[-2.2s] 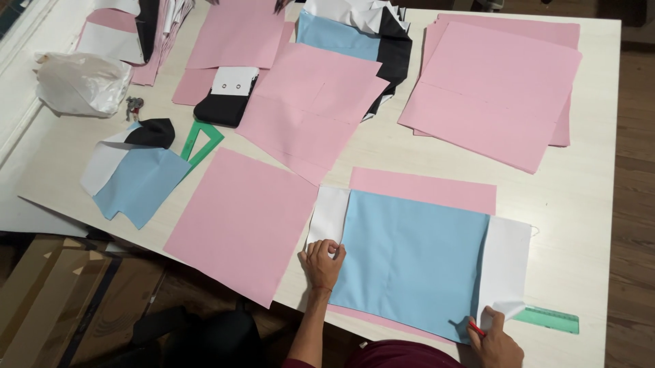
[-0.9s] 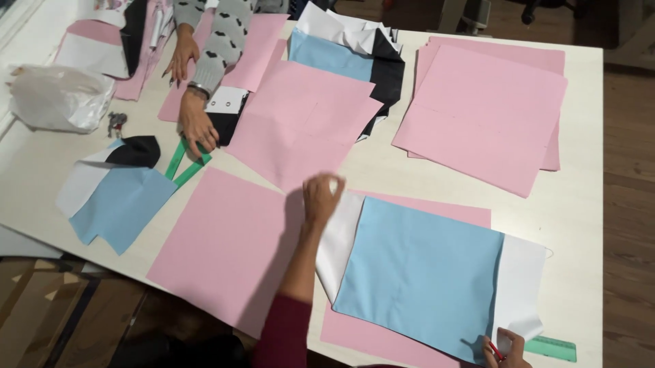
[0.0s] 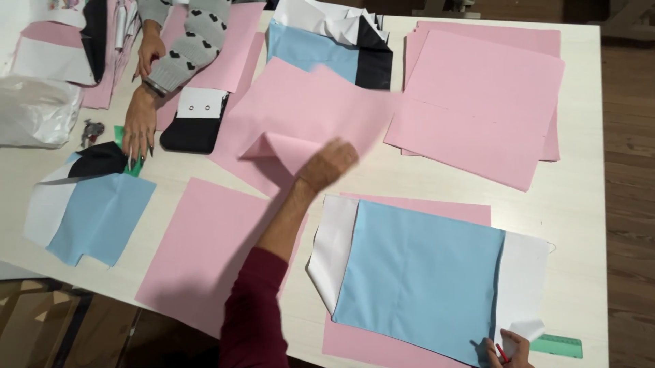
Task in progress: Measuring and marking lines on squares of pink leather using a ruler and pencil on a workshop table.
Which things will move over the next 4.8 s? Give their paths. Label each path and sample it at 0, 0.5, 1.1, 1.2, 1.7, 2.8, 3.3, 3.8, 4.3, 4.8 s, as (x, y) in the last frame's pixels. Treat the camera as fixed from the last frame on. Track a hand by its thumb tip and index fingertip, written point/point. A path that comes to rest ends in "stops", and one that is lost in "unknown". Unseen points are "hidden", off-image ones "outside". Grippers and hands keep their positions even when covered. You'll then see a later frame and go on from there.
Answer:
blue fabric panel with white and black ends: (422, 278) (424, 284) (429, 282) (427, 286) (427, 282) (427, 284) (426, 283) (423, 276) (423, 274) (440, 221)
pink leather square with pencil lines: (322, 123) (327, 155) (339, 154) (339, 156) (294, 141) (301, 133) stops
red pencil: (501, 353) (504, 353) (509, 352) (507, 356) (509, 354) (509, 357) (507, 356) (509, 350) (522, 352) hidden
left hand: (327, 150)/(316, 133) (258, 171)/(246, 161) (292, 180)/(267, 164) (286, 174)/(267, 165) (271, 205)/(269, 203) (354, 135)/(361, 136) (381, 163)/(381, 157) (361, 261)/(345, 241) (349, 269)/(343, 256) (344, 230)/(343, 223)
right hand: (487, 342)/(510, 332) (488, 343)/(511, 334) (494, 342)/(515, 335) (493, 344)/(514, 336) (491, 345)/(514, 334) (490, 346)/(513, 336) (490, 346)/(513, 336) (490, 337)/(531, 328) (502, 330)/(529, 320) (531, 291)/(600, 268)

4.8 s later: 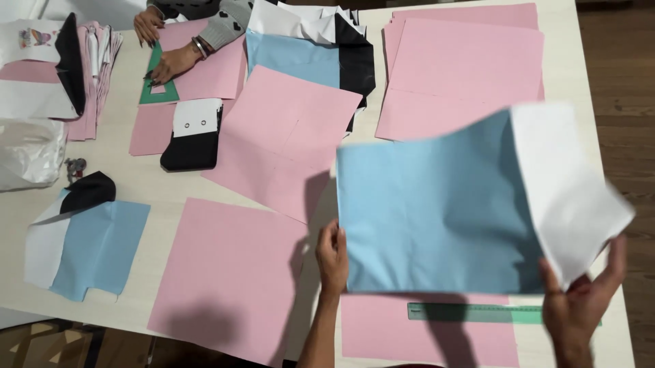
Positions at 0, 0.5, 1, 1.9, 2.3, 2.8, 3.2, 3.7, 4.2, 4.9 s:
blue fabric panel with white and black ends: (440, 210) hidden hidden (367, 171) stops
pink leather square: (425, 329) (425, 329) (425, 329) (425, 329) (425, 329) (425, 329) (425, 329) (425, 329) (425, 329) (472, 281)
pink leather square with pencil lines: (285, 141) (289, 114) (254, 124) (286, 134) (307, 164) stops
green straight ruler: (496, 314) (496, 314) (496, 314) (496, 314) (496, 314) (546, 331) (559, 338) (558, 344) (541, 345) (491, 323)
red pencil: hidden hidden hidden (394, 200) (544, 297) (562, 335) (563, 329) (556, 334) (552, 327) (502, 305)
left hand: (344, 231)/(343, 224) (318, 122)/(317, 128) (244, 146)/(248, 160) (326, 174)/(321, 161) (419, 280)/(417, 265) (432, 332)/(421, 287) (453, 345)/(454, 321) (455, 348)/(451, 319) (386, 317)/(362, 293) (389, 314)/(376, 297)

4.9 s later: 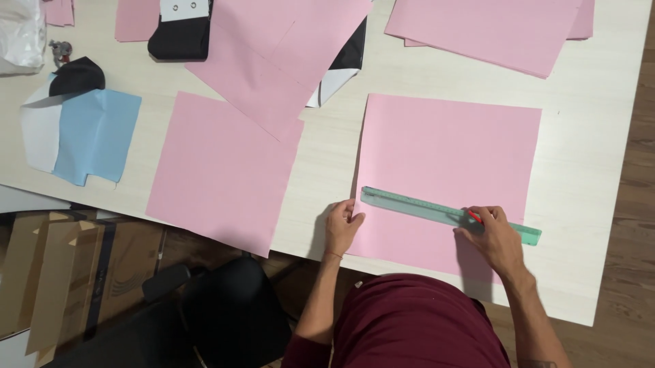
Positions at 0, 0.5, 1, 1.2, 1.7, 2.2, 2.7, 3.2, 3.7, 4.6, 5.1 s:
pink leather square: (444, 184) (447, 182) (448, 167) stops
green straight ruler: (450, 216) (452, 216) (444, 210) (444, 206) (440, 201) (441, 199) (442, 201) (442, 202) (441, 201) (434, 224) (445, 157)
red pencil: (476, 217) (476, 223) (464, 230) (463, 230) (484, 199) (454, 194) (458, 201) (458, 201) (457, 198) (472, 214) (492, 196)
left hand: (364, 218)/(354, 203) (366, 214)/(356, 207) (388, 218)/(382, 204) (393, 220)/(389, 202) (399, 227)/(397, 200) (399, 222)/(399, 199) (398, 221)/(399, 199) (398, 223)/(398, 200) (397, 223)/(398, 200) (394, 247)/(392, 219) (412, 182)/(409, 153)
right hand: (462, 232)/(468, 215) (468, 232)/(469, 212) (468, 219)/(469, 205) (473, 214)/(473, 201) (490, 192)/(470, 193) (435, 194)/(442, 193) (441, 199)/(447, 199) (441, 198)/(447, 199) (440, 197)/(446, 197) (473, 195)/(465, 181) (490, 177)/(484, 161)

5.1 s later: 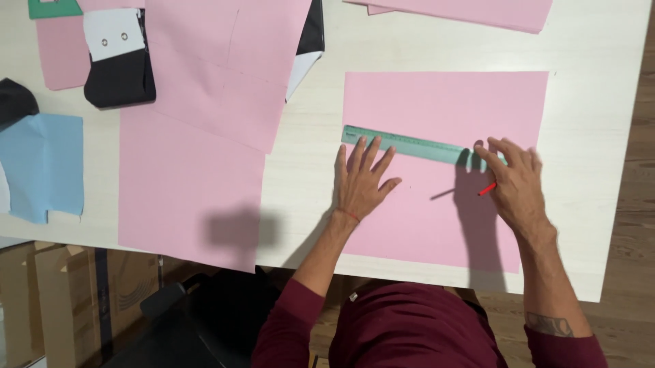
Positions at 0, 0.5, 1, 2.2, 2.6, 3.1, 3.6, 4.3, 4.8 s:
green straight ruler: (432, 151) (438, 118) (437, 117) (436, 115) (436, 114) (433, 114) (394, 156) (398, 153) (399, 153)
red pencil: (488, 188) (471, 173) (466, 177) (453, 105) (452, 104) (451, 101) (494, 81) (486, 132) (489, 132)
left hand: (399, 180)/(392, 147) (402, 163)/(389, 122) (401, 169)/(387, 124) (398, 165)/(387, 123) (398, 165)/(385, 124) (396, 164)/(384, 123) (397, 161)/(379, 116) (399, 178)/(403, 112) (399, 177)/(403, 112)
right hand: (485, 167)/(476, 149) (482, 146)/(471, 130) (479, 144)/(472, 126) (430, 112)/(436, 110) (430, 109)/(437, 108) (427, 102)/(437, 101) (469, 69)/(476, 64) (474, 122)/(477, 115) (476, 118)/(483, 115)

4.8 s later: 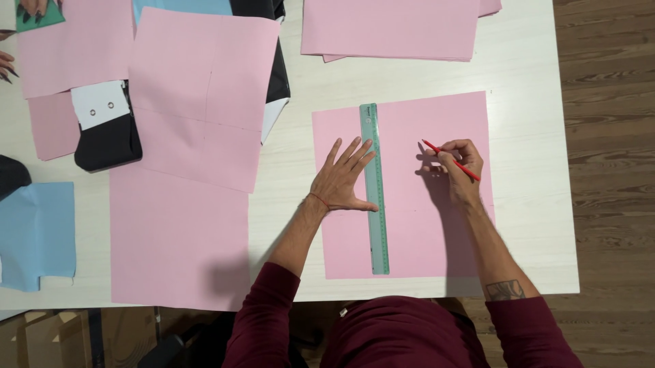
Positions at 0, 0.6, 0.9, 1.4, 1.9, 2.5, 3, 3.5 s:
green straight ruler: (375, 189) (373, 188) (373, 187) (373, 188) (339, 203) (285, 226) stops
red pencil: (451, 160) (398, 131) (391, 123) (418, 258) (506, 279) (487, 255) (359, 228) (393, 220)
left hand: (379, 210)/(374, 151) (378, 210)/(372, 150) (378, 210)/(372, 150) (378, 211)/(373, 151) (347, 225)/(335, 165) (353, 246)/(318, 216) (354, 248)/(319, 225) (356, 248)/(325, 225)
right hand: (438, 150)/(443, 146) (393, 127)/(398, 125) (382, 120)/(387, 118) (406, 250)/(408, 252) (497, 274)/(491, 258) (473, 251)/(499, 236) (354, 232)/(359, 227) (387, 224)/(393, 220)

